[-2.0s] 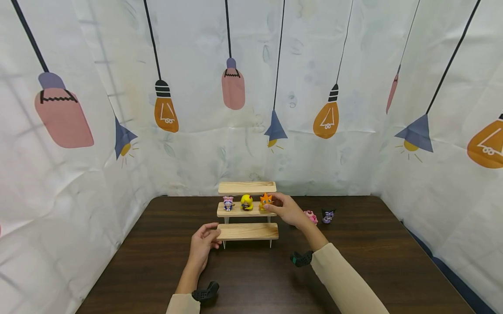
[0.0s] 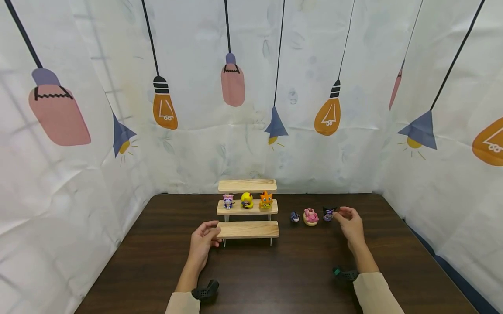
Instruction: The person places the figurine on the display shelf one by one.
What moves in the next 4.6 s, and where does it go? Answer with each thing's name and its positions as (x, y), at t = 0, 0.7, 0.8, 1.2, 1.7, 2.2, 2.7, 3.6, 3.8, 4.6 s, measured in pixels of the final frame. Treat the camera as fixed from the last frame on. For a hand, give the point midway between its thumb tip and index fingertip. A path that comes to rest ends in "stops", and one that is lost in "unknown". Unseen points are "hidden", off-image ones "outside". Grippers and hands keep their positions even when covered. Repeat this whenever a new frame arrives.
black and purple figurine with a bow: (329, 215) (329, 215) (329, 215) (328, 214) (328, 215) (328, 215) (329, 216) (328, 212) (325, 208) (301, 204)
right hand: (331, 212) (324, 213) (324, 213) (323, 214) (322, 214) (322, 214) (324, 215) (323, 210) (319, 206) (294, 202)

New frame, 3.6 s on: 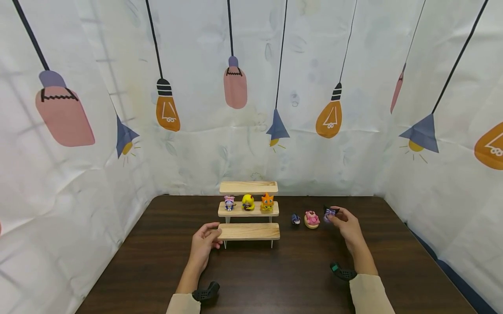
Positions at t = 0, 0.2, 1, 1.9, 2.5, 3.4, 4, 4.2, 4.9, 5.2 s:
black and purple figurine with a bow: (329, 215) (326, 211) (302, 206) (265, 221) (248, 229) (236, 226) (231, 225) stops
right hand: (324, 212) (321, 209) (295, 204) (257, 220) (240, 229) (226, 225) (222, 225) stops

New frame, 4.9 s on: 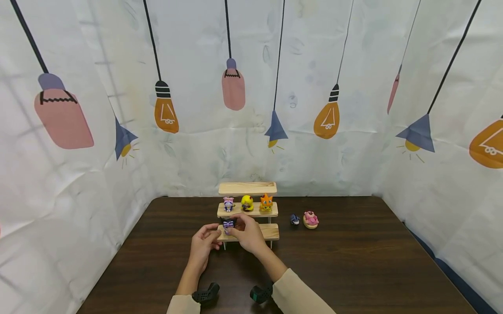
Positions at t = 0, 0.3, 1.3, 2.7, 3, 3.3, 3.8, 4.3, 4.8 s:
right hand: (219, 226) (218, 226) (217, 226) (241, 236) (261, 234) (281, 228) (310, 216) (309, 218) (306, 217)

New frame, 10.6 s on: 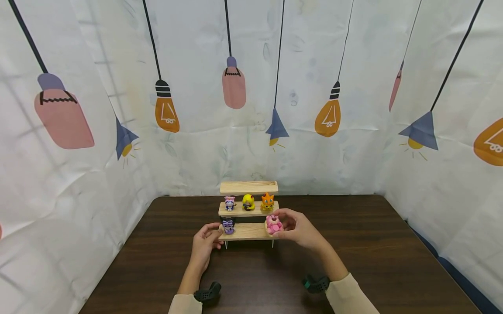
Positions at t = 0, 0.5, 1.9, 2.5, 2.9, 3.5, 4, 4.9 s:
pink bear figurine on a round base: (273, 225) (264, 229) (249, 228) stops
right hand: (266, 228) (254, 231) (240, 229) stops

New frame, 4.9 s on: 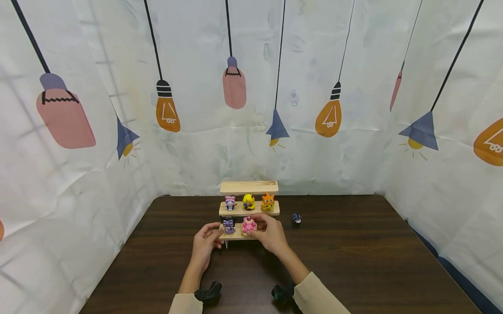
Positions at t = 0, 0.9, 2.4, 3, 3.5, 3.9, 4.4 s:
right hand: (240, 227) (250, 230) (296, 219) (292, 218) stops

